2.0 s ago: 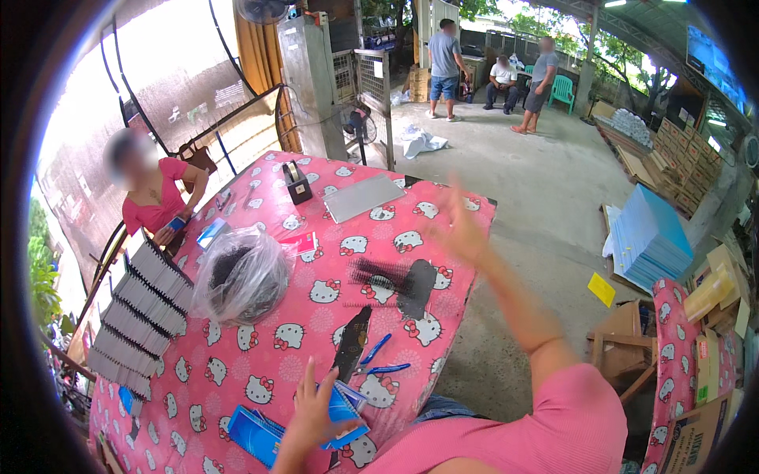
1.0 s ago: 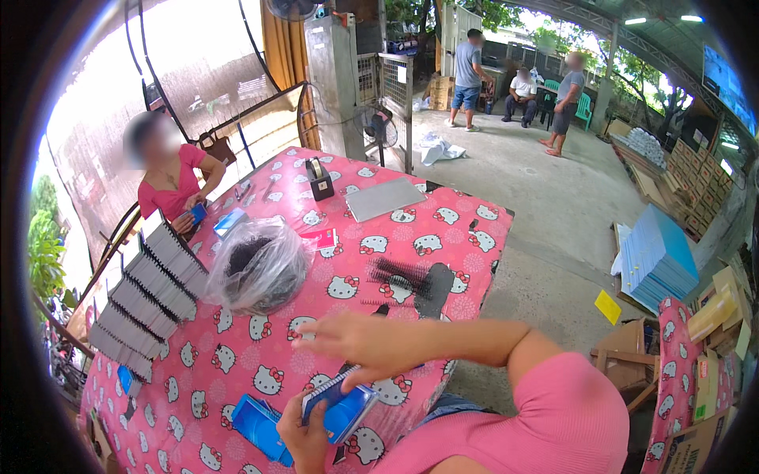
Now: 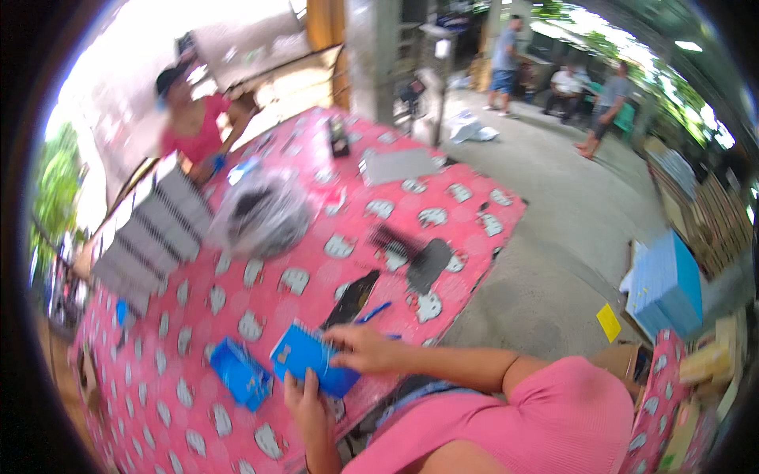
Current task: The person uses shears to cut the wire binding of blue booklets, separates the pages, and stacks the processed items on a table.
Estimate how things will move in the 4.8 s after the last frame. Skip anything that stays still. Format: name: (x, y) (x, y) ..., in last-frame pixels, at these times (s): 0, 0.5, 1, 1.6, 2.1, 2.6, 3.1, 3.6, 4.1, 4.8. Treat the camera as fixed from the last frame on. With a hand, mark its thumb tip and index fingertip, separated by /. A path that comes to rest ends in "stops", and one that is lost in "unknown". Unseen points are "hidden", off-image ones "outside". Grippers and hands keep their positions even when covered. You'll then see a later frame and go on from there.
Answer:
blue spiral booklet: (313, 361) (263, 345) (253, 356) hidden hidden hidden hidden hidden hidden hidden
stack of blue spiral booklets: (241, 373) (241, 373) (261, 373) (232, 393) (257, 418) (271, 416) (210, 405) (188, 390) (190, 395) (164, 377)
left hand: (312, 368)/(302, 354) (250, 393)/(231, 393) (230, 351)/(240, 352) (228, 403)/(211, 375) (253, 442)/(241, 400) (284, 432)/(264, 400) (210, 413)/(203, 395) (185, 402)/(150, 377) (203, 406)/(178, 375) (163, 389)/(169, 383)
right hand: (334, 358)/(325, 334) (278, 343)/(261, 311) (240, 351)/(265, 340) (241, 416)/(242, 371) (261, 439)/(267, 399) (275, 437)/(276, 399) (216, 427)/(219, 394) (210, 397)/(193, 374) (215, 401)/(190, 381) (214, 409)/(199, 394)

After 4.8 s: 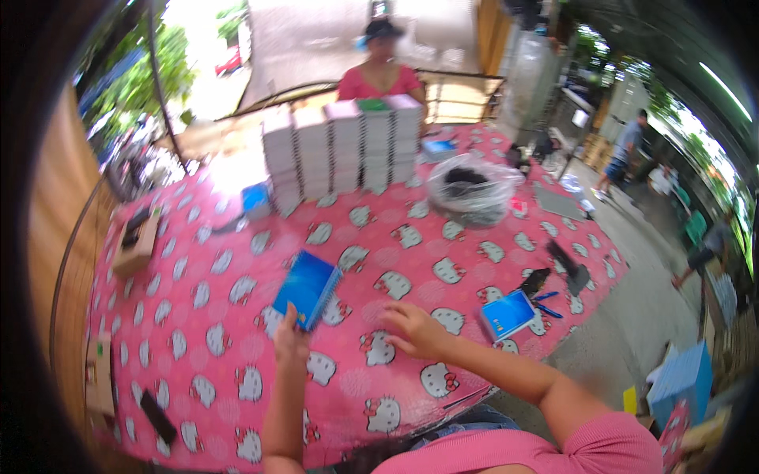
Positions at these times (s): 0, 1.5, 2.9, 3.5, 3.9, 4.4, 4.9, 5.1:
stack of blue spiral booklets: (306, 289) (254, 187) stops
blue booklet: (508, 315) (508, 315) (478, 316) (509, 313) (519, 313) (521, 309) stops
left hand: (291, 302)/(296, 298) (236, 186)/(233, 173) (476, 311)/(470, 297) (502, 308)/(500, 296) (515, 302)/(513, 296) stops
right hand: (392, 338)/(386, 316) (388, 407)/(378, 397) (565, 304)/(563, 302) (550, 268)/(550, 264) (547, 259)/(550, 254) (529, 294)/(527, 287) (530, 297)/(527, 294) (535, 296)/(530, 293)

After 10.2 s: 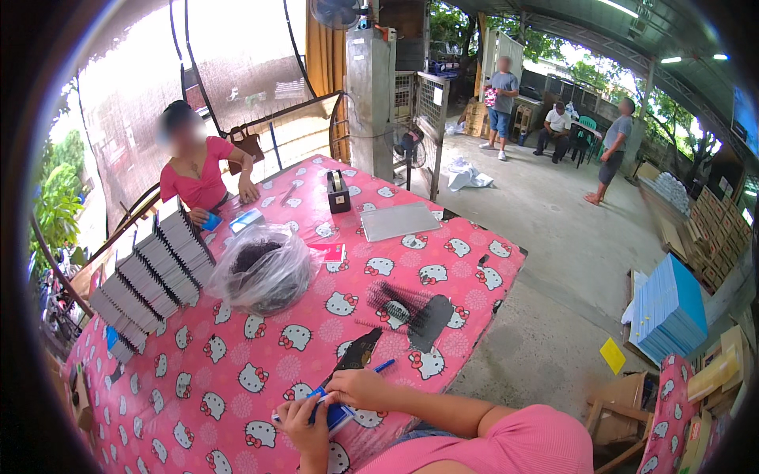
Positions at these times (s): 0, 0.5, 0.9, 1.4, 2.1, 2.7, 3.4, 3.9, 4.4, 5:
blue booklet: (319, 404) (320, 405) (318, 405) (317, 404) (318, 405) (319, 405) (313, 411) (301, 411) (301, 413) (304, 407)
black spiral coil: hidden hidden (350, 396) (352, 396) (349, 392) (374, 381) hidden hidden hidden hidden
left hand: (325, 405)/(317, 398) (324, 406)/(313, 395) (321, 408)/(308, 396) (320, 405)/(312, 400) (324, 406)/(315, 402) (323, 407)/(313, 401) (320, 410)/(307, 399) (307, 408)/(297, 401) (302, 405)/(289, 397) (301, 406)/(291, 392)
right hand: (330, 400)/(330, 387) (327, 400)/(326, 387) (402, 269)/(405, 255) (566, 154)/(576, 149) (366, 349)/(349, 304) (324, 404)/(329, 390) (332, 415)/(336, 405) (322, 419)/(323, 406) (314, 420)/(316, 405) (311, 416)/(314, 399)

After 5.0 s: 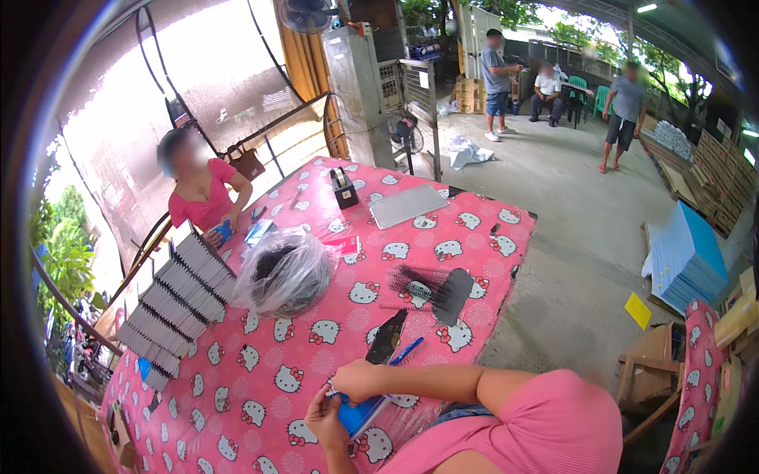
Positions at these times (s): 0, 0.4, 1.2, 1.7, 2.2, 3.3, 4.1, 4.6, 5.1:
blue booklet: (342, 401) (342, 409) (321, 375) (351, 397) (362, 398) (330, 388) (323, 377) (328, 353) (311, 350)
blue-handled cutters: (406, 353) (406, 353) (406, 368) (411, 349) (411, 349) (394, 372) (372, 356) (350, 374) (363, 391)
black spiral coil: hidden hidden (318, 368) (339, 386) (354, 386) (325, 380) (318, 372) (330, 348) (319, 346)
left hand: (339, 400)/(327, 388) (336, 400)/(327, 389) (308, 381)/(297, 379) (344, 389)/(333, 381) (353, 390)/(347, 381) (312, 394)/(304, 393) (312, 388)/(303, 385) (327, 364)/(317, 359) (326, 372)/(319, 372)
right hand: (350, 408)/(350, 391) (348, 413)/(345, 397) (399, 369)/(388, 347) (357, 388)/(349, 378) (365, 395)/(362, 380) (394, 381)/(385, 357) (372, 361)/(368, 355) (363, 382)/(355, 355) (369, 381)/(366, 388)

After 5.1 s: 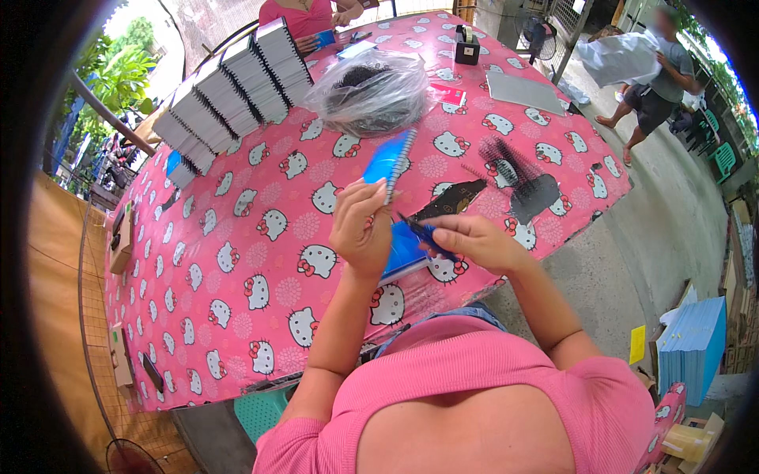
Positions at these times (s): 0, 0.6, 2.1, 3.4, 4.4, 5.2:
blue booklet: (389, 164) (420, 235) (403, 255) (324, 233) (316, 236) (316, 236)
blue-handled cutters: (428, 236) (456, 209) (441, 191) (444, 215) (462, 214) (462, 214)
black spiral coil: (401, 164) hidden (417, 249) (335, 226) (333, 231) (333, 231)
black spiral coil: hidden hidden hidden hidden (478, 179) (423, 228)
left hand: (391, 197)/(386, 192) (422, 195)/(416, 160) (406, 217)/(407, 190) (330, 176)/(327, 175) (391, 243)/(386, 227) (398, 239)/(393, 234)
right hand: (436, 228)/(422, 236) (433, 227)/(440, 206) (447, 213)/(466, 184) (441, 232)/(450, 206) (467, 184)/(469, 178) (418, 234)/(412, 222)

